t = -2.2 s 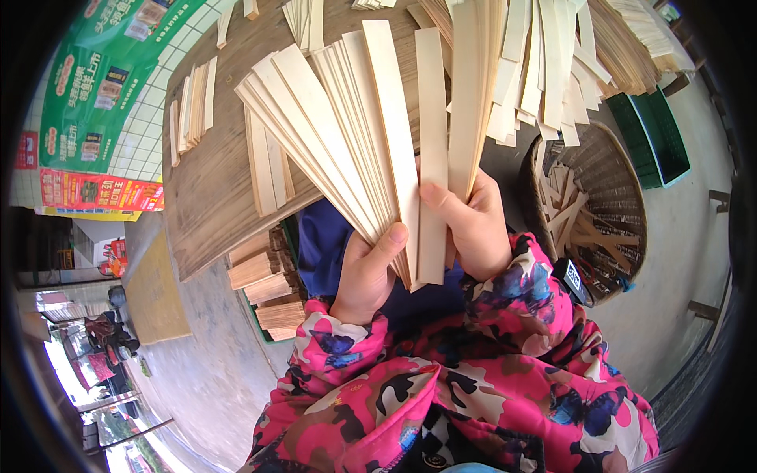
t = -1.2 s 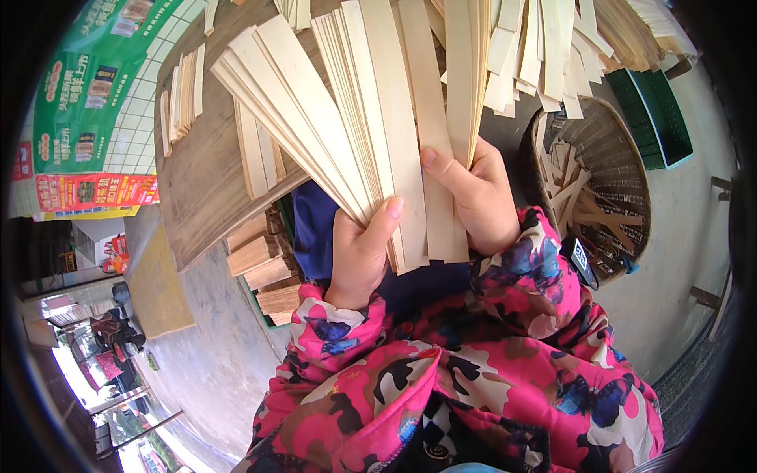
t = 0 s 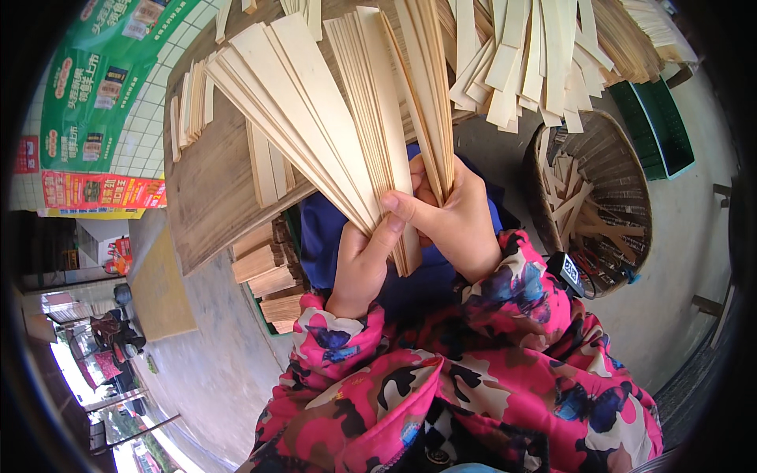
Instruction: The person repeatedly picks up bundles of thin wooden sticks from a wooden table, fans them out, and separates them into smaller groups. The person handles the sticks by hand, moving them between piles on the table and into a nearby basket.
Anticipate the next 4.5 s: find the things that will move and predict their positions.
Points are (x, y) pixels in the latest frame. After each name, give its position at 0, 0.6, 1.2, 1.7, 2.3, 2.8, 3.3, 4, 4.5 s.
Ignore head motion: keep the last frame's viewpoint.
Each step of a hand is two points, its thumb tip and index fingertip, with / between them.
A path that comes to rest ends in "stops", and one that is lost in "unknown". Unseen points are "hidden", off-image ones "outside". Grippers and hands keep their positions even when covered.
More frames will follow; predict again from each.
bundle of thin wooden sticks: (432, 106) (445, 105) (439, 115) (441, 110) (448, 103) (456, 100) (445, 110) (450, 114) (450, 115)
left hand: (394, 208)/(410, 188) (385, 214)/(397, 190) (392, 210)/(400, 186) (396, 215)/(400, 187) (394, 218)/(400, 188) (396, 220)/(400, 189) (410, 225)/(406, 197) (400, 222)/(399, 189) (399, 222)/(400, 188)
right hand: (387, 196)/(407, 180) (421, 181)/(410, 164) (405, 181)/(404, 168) (391, 192)/(400, 161) (399, 188)/(407, 157) (418, 179)/(413, 159) (402, 192)/(402, 164) stops

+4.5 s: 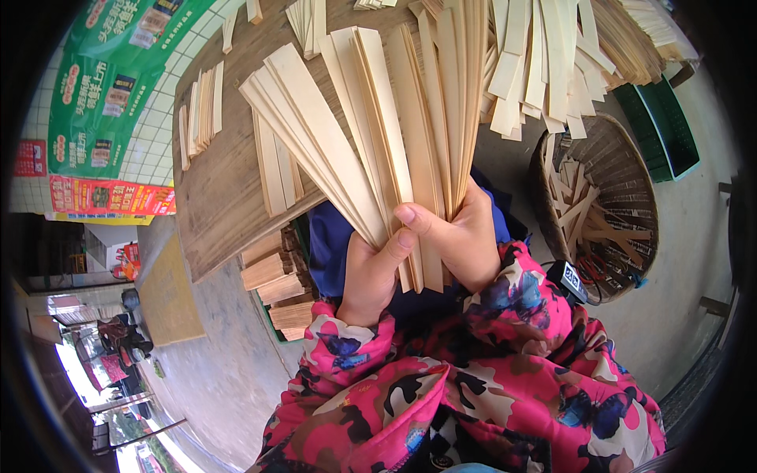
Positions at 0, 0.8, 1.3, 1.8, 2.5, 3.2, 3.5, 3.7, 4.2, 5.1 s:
bundle of thin wooden sticks: (351, 148) (356, 154) (351, 146) (355, 153) (353, 155) (335, 155) (341, 155) (360, 154) (371, 161) (351, 155)
bundle of thin wooden sticks: (454, 124) (479, 117) (441, 116) (465, 116) (468, 121) (480, 126) (592, 139) (673, 176) (460, 134) (460, 135)
thin wooden stick: hidden hidden hidden hidden hidden (386, 157) (522, 154) (603, 154) hidden hidden
left hand: (406, 231)/(407, 197) (397, 229)/(409, 195) (413, 236)/(413, 199) (399, 237)/(406, 203) (403, 231)/(408, 199) (400, 221)/(397, 190) (392, 212)/(413, 191) (378, 207)/(425, 190) (388, 235)/(434, 231) (399, 234)/(426, 222)
right hand: (406, 202)/(411, 171) (437, 183)/(429, 169) (400, 205)/(411, 192) (417, 198)/(413, 178) (423, 193)/(419, 177) (433, 190)/(429, 193) (532, 196)/(525, 201) (623, 186)/(625, 173) (433, 193)/(428, 208) (410, 216)/(415, 202)

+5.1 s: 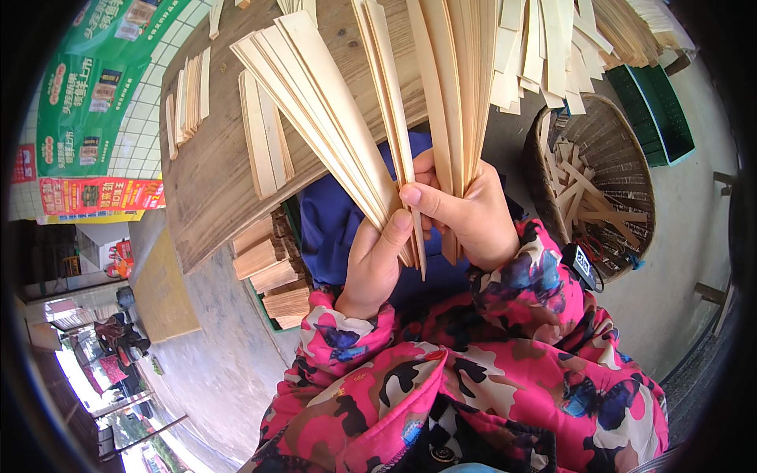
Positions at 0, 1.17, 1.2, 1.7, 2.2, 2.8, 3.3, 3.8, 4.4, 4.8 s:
bundle of thin wooden sticks: (343, 130) (355, 131) (355, 132) (360, 133) (351, 132) (295, 148) (291, 140) (309, 140) (331, 136) (333, 142)
bundle of thin wooden sticks: (458, 106) (473, 104) (472, 105) (483, 99) (469, 89) (470, 86) (443, 111) (526, 66) (490, 110) (511, 117)
thin wooden stick: hidden hidden hidden hidden (407, 137) (397, 134) (387, 170) hidden hidden hidden
thin wooden stick: hidden hidden hidden hidden hidden hidden (364, 72) (390, 138) (422, 138) (439, 149)
left hand: (396, 211)/(423, 199) (387, 208)/(413, 190) (387, 208)/(414, 190) (387, 206)/(414, 185) (391, 208)/(419, 186) (385, 206)/(408, 195) (379, 199)/(386, 185) (383, 196)/(395, 185) (403, 213)/(417, 198) (411, 221)/(431, 213)
right hand: (407, 191)/(412, 177) (433, 176)/(421, 160) (432, 177)/(420, 161) (434, 176)/(425, 161) (428, 142)/(426, 156) (423, 143)/(433, 160) (413, 198)/(417, 198) (493, 84)/(489, 89) (435, 174)/(434, 178) (455, 180)/(451, 187)

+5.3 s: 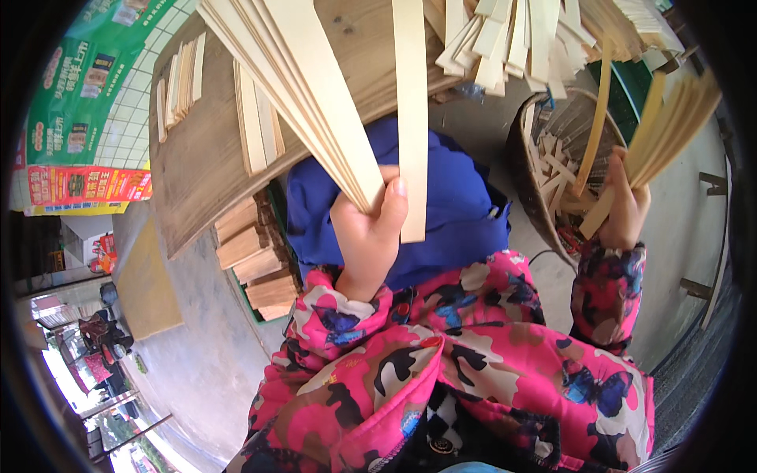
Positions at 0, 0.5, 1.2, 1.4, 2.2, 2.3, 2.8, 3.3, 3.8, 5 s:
bundle of thin wooden sticks: (322, 101) (350, 87) (343, 111) (356, 107) (370, 107) (371, 109) (362, 110) (360, 114) (356, 118) (364, 105)
bundle of thin wooden sticks: (662, 136) (460, 75) (422, 91) (420, 91) (425, 103) (426, 105) (437, 101) (419, 107) (450, 97) (436, 85)
left hand: (399, 183)/(403, 180) (393, 188)/(401, 181) (352, 188)/(375, 174) (363, 190)/(382, 178) (358, 191)/(381, 177) (358, 193)/(381, 177) (355, 194)/(386, 172) (361, 192)/(382, 176) (354, 193)/(378, 169) (366, 196)/(375, 164)
right hand: (612, 153)/(607, 152) (422, 151)/(409, 146) (379, 161)/(389, 154) (374, 159)/(383, 154) (379, 154)/(387, 153) (383, 154)/(389, 154) (392, 138)/(388, 144) (375, 146)/(379, 140) (406, 147)/(395, 137) (384, 148)/(386, 136)

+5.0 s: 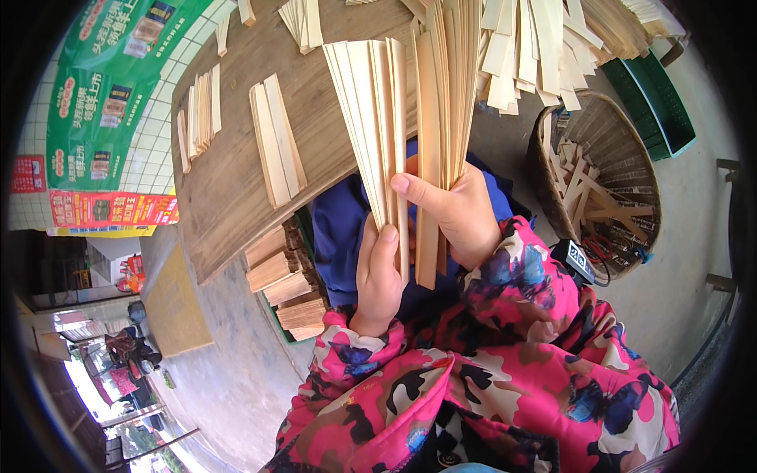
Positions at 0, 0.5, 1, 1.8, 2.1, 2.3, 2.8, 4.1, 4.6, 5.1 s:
bundle of thin wooden sticks: (378, 136) (381, 143) (378, 142) (367, 144) (375, 146) (397, 140) (431, 153) (399, 167) (386, 156) (396, 163)
bundle of thin wooden sticks: (446, 112) (444, 121) (445, 121) (475, 124) (470, 119) (470, 121) (516, 135) (556, 146) (585, 22) (443, 111)
thin wooden stick: hidden hidden hidden hidden (384, 152) (410, 147) (455, 166) (508, 165) (546, 151) hidden
left hand: (386, 227)/(393, 193) (384, 223)/(398, 199) (381, 225)/(399, 207) (368, 224)/(392, 200) (372, 223)/(403, 202) (385, 224)/(406, 204) (418, 235)/(437, 233) (412, 228)/(428, 206) (377, 222)/(413, 198) (398, 245)/(433, 221)
right hand: (399, 181)/(401, 167) (405, 177)/(403, 170) (412, 185)/(406, 176) (428, 172)/(415, 163) (431, 158)/(422, 151) (428, 158)/(426, 164) (473, 175)/(471, 180) (509, 190)/(504, 195) (534, 62)/(531, 64) (415, 178)/(413, 182)

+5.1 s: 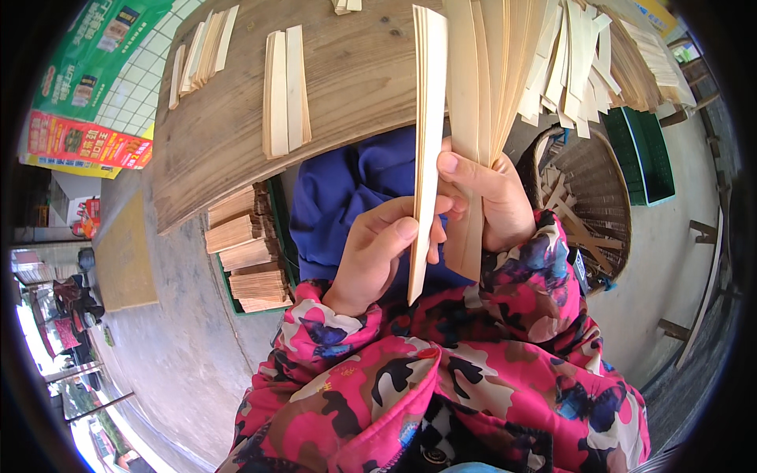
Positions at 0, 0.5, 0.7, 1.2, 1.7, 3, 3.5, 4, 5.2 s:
bundle of thin wooden sticks: (427, 136) (411, 136) (408, 141) (407, 140) (403, 147) hidden hidden hidden hidden
bundle of thin wooden sticks: (488, 101) (477, 121) (478, 122) (476, 128) (485, 129) (425, 130) (503, 139) (498, 140) (522, 56)
left hand: (410, 218)/(446, 202) (404, 213)/(421, 195) (399, 212)/(419, 196) (402, 216)/(416, 202) (395, 211)/(418, 191) (422, 204)/(425, 181) (407, 211)/(411, 191) (407, 203)/(427, 193) (443, 207)/(451, 189)
right hand: (446, 155)/(438, 159) (414, 194)/(419, 178) (427, 193)/(422, 181) (411, 201)/(414, 177) (428, 190)/(422, 183) (418, 189)/(425, 177) (455, 168)/(444, 165) (451, 176)/(438, 168) (500, 140)/(500, 137)

